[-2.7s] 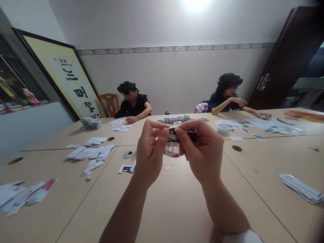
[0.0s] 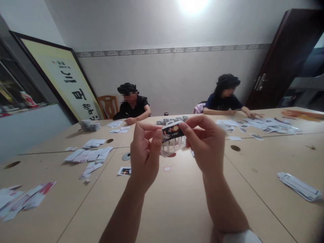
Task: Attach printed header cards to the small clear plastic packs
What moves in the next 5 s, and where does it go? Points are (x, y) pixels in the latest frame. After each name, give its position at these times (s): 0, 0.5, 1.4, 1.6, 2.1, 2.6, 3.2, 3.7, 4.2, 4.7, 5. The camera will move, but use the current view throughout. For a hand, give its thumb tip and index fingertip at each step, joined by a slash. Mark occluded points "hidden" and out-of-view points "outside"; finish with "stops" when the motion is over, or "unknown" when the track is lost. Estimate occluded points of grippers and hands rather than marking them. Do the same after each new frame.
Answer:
clear plastic pack with black printed header: (173, 138) (173, 140) (173, 143) (172, 142) (170, 143) (164, 135) hidden (135, 140) (138, 145) stops
left hand: (163, 131)/(159, 131) (161, 130)/(158, 132) (160, 130)/(156, 133) (156, 128)/(155, 133) (156, 127)/(154, 133) (163, 129)/(152, 125) (134, 125)/(124, 115) (135, 132)/(134, 133) (138, 139)/(135, 138) (135, 134)/(133, 134) (111, 118)/(114, 119)
right hand: (179, 124)/(185, 130) (181, 126)/(187, 132) (182, 125)/(195, 136) (185, 124)/(196, 128) (179, 125)/(185, 129) (172, 128)/(177, 121) (177, 127)/(177, 114) (178, 142)/(177, 138) (177, 142)/(175, 138) (174, 141)/(174, 140) (148, 143)/(146, 148)

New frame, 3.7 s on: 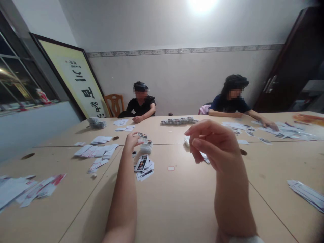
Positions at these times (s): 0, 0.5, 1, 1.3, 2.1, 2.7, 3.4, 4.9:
black printed header label: hidden hidden hidden (143, 165) (142, 168) (151, 141) (153, 138) (140, 119)
left hand: (141, 131)/(140, 131) (143, 137)/(140, 136) (141, 132)/(138, 132) (120, 116)/(123, 117) (103, 114)/(111, 118) (154, 135)/(148, 124) (156, 138)/(157, 123) (138, 123)/(129, 122)
right hand: (189, 141)/(188, 136) (187, 140)/(186, 137) (185, 140)/(185, 138) (155, 142)/(153, 146) (142, 165)/(142, 166) (155, 137)/(154, 138) (159, 132)/(158, 129) (186, 123)/(187, 121)

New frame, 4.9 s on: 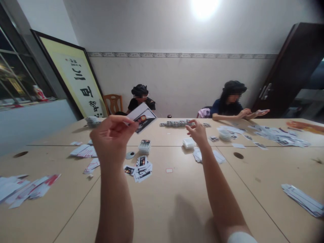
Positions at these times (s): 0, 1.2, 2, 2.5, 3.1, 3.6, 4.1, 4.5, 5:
black printed header label: (143, 119) (135, 118) (151, 133) (154, 135) (165, 135) (169, 141) (162, 145) (135, 130) (152, 139)
small clear plastic pack: (189, 142) (176, 132) (176, 159) stops
left hand: (141, 123)/(133, 122) (133, 121)/(125, 115) (150, 130)/(150, 127) (151, 132)/(152, 124) (161, 133)/(163, 122) (167, 138)/(169, 132) (166, 136)/(166, 136) (137, 121)/(135, 122) (160, 131)/(157, 131)
right hand: (186, 125)/(187, 124) (179, 129)/(176, 129) (172, 153)/(173, 152) (169, 150)/(168, 148) (171, 127)/(171, 131) (170, 130)/(171, 135) (165, 130)/(165, 136) (158, 133)/(158, 141) (162, 136)/(160, 133)

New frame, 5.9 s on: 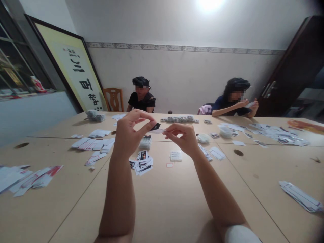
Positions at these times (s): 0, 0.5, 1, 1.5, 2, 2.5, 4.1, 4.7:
black printed header label: (154, 126) (152, 125) (149, 124) (153, 123) (159, 122) (158, 122) (171, 129) (170, 128)
white label backing paper: (156, 132) (154, 133) (153, 137) (186, 133) (221, 139) hidden (220, 152) (221, 152)
left hand: (158, 122)/(155, 122) (153, 120)/(150, 120) (149, 116)/(144, 116) (156, 121)/(150, 116) (162, 123)/(156, 117) (160, 122)/(157, 117) (170, 125)/(168, 124) (170, 125)/(167, 124)
right hand: (164, 132)/(165, 136) (164, 134)/(167, 137) (163, 141)/(167, 143) (187, 131)/(191, 135) (219, 139)/(220, 141) unknown

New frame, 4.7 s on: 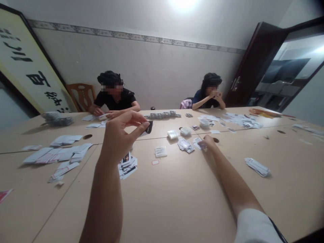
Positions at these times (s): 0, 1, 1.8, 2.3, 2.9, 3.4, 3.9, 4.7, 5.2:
black printed header label: (149, 127) (147, 126) (149, 128) (150, 130) (155, 135) (159, 138) (159, 139) (160, 140) (160, 142)
left hand: (148, 124)/(146, 123) (146, 122)/(144, 121) (149, 123)/(145, 124) (153, 125)/(148, 125) (158, 129)/(154, 131) (162, 131)/(158, 133) (163, 130)/(165, 130) (164, 131)/(166, 130) (165, 132)/(167, 133)
right hand: (200, 140)/(202, 138) (200, 141)/(202, 140) (184, 140)/(186, 139) (155, 126)/(157, 127) (160, 130)/(160, 133) (165, 133)/(164, 135) (167, 133)/(166, 134) (169, 133)/(168, 136) (170, 136)/(169, 138)

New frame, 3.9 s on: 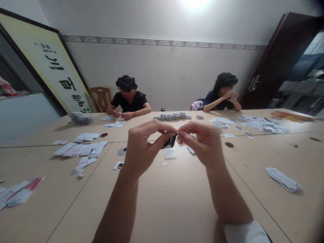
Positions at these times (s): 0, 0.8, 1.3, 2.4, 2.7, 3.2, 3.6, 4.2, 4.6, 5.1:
black printed header label: (171, 140) (171, 141) (172, 144) (170, 149) (169, 149) (168, 148) (167, 148) (168, 147) stops
left hand: (175, 131)/(177, 132) (176, 132)/(177, 132) (177, 134)/(179, 135) (178, 141)/(181, 141) (178, 141)/(180, 142) (177, 142)/(180, 143) (175, 141)/(179, 142) (176, 141)/(179, 141) (176, 140)/(179, 141) (176, 137)/(180, 140)
right hand: (179, 134)/(178, 136) (181, 135)/(179, 137) (181, 138)/(180, 140) (177, 142)/(180, 146) (177, 142)/(179, 145) (177, 142)/(180, 146) (177, 141)/(179, 144) (177, 140)/(179, 143) (177, 137)/(179, 142) (178, 136)/(179, 139)

